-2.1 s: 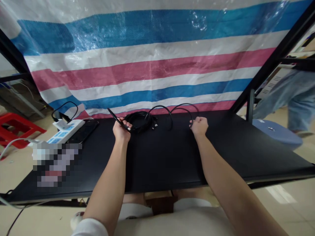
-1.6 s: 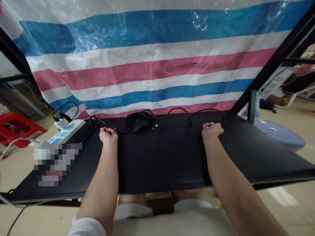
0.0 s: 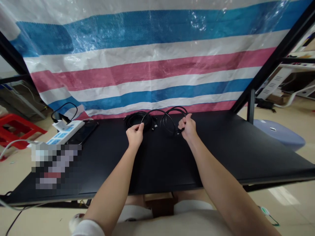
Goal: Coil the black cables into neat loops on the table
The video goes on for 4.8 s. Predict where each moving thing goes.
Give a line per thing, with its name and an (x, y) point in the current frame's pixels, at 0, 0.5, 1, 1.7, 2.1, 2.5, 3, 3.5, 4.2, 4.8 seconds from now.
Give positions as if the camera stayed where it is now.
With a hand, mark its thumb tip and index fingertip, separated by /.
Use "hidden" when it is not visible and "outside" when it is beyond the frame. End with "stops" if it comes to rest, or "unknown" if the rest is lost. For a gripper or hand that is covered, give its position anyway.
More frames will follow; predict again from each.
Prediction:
black cable: (166, 117) (168, 116) (151, 116) (136, 119) (139, 120) (163, 122) (169, 118) stops
bundle of coiled black cables: (139, 121) (139, 121) (139, 121) (139, 121) (140, 123) (164, 126) (169, 122) stops
left hand: (143, 123)/(143, 128) (160, 128)/(156, 126) (138, 120)/(140, 129) (132, 128)/(127, 122) (126, 127)/(124, 125) (128, 128)/(128, 126) (135, 130)/(137, 130) (140, 130)/(139, 131) (136, 130)/(137, 130) (144, 119)/(141, 119)
right hand: (182, 110)/(184, 121) (174, 116)/(182, 123) (156, 123)/(159, 126) (143, 117)/(146, 115) (137, 135)/(142, 131) (161, 134)/(166, 135) (166, 123)/(170, 129) (175, 122)/(174, 124) (182, 121)/(181, 119) (181, 121)/(182, 121)

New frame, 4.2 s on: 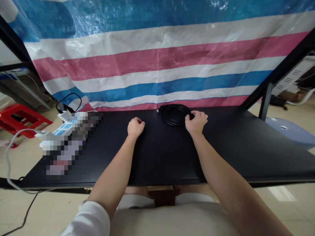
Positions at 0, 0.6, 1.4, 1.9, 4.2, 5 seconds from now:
black cable: (176, 113) (176, 113) (173, 113) (173, 112) (168, 106) (173, 115)
left hand: (141, 123)/(142, 123) (150, 112)/(146, 112) (157, 115)/(154, 115) (161, 117)/(158, 116) (147, 104)/(147, 111) (127, 113)/(117, 111)
right hand: (189, 115)/(189, 113) (188, 116)/(189, 116) (187, 116)/(187, 114) (186, 115)/(187, 114) (189, 110)/(187, 117) (184, 117)/(182, 113)

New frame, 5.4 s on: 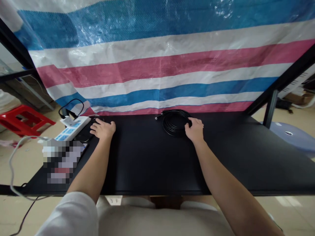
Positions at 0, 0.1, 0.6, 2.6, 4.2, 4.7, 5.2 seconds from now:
black cable: (176, 121) (176, 121) (176, 117) (170, 110) (144, 112) (149, 110) (159, 107)
left hand: (112, 122)/(97, 120) (119, 119)/(106, 116) (166, 120)/(163, 116) unknown
right hand: (186, 124)/(185, 119) (186, 123)/(184, 119) (186, 120)/(187, 117) (188, 118)/(185, 120) (192, 121)/(190, 120) (206, 100)/(205, 105) (196, 105)/(197, 107)

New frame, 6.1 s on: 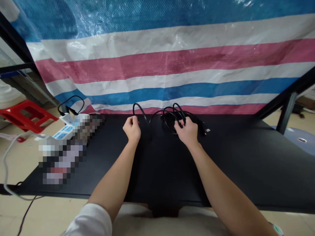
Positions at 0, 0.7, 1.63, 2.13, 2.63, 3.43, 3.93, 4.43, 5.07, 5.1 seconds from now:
black cable: (161, 114) (166, 123) (146, 130) stops
right hand: (172, 121)/(182, 124) (171, 123)/(179, 127) (146, 144)/(149, 131) (145, 144)/(152, 131) stops

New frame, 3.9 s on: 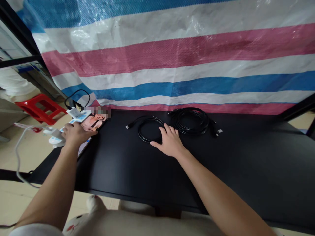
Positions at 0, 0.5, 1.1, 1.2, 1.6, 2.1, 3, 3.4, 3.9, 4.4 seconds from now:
black cable: (150, 129) (150, 129) (150, 129) (150, 129) (150, 129) (153, 127) (154, 125) (151, 123) stops
left hand: (97, 129)/(77, 125) (97, 130)/(77, 125) (97, 130)/(77, 124) (97, 130)/(77, 125) (97, 129)/(79, 128) (99, 128)/(89, 126) (157, 137)/(149, 122) (150, 135)/(148, 123) (103, 149)/(91, 141) (118, 140)/(106, 126)
right hand: (150, 142)/(158, 128) (150, 141)/(157, 128) (149, 142)/(157, 128) (150, 142)/(157, 128) (149, 141)/(158, 128) (152, 138)/(158, 132) (160, 135)/(157, 133) (164, 133)/(161, 131) (200, 130)/(198, 125) (209, 122)/(209, 117)

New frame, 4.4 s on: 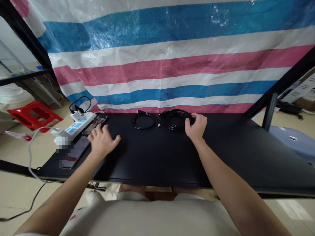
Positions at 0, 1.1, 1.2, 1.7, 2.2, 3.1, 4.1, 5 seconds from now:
black cable: hidden (177, 115) (177, 115) (175, 116) (168, 113) (159, 113) (160, 115) (161, 109)
left hand: (118, 135)/(108, 125) (149, 127)/(151, 126) (150, 127)/(150, 125) (153, 124)/(150, 117) (145, 111)/(145, 120) (101, 120)/(102, 122) (116, 109)/(118, 117) (121, 109)/(124, 118)
right hand: (187, 118)/(188, 115) (186, 116)/(184, 119) (187, 115)/(185, 118) (189, 113)/(183, 118) (200, 115)/(192, 115) (220, 114)/(215, 121) (207, 111)/(202, 120) (184, 114)/(192, 118)

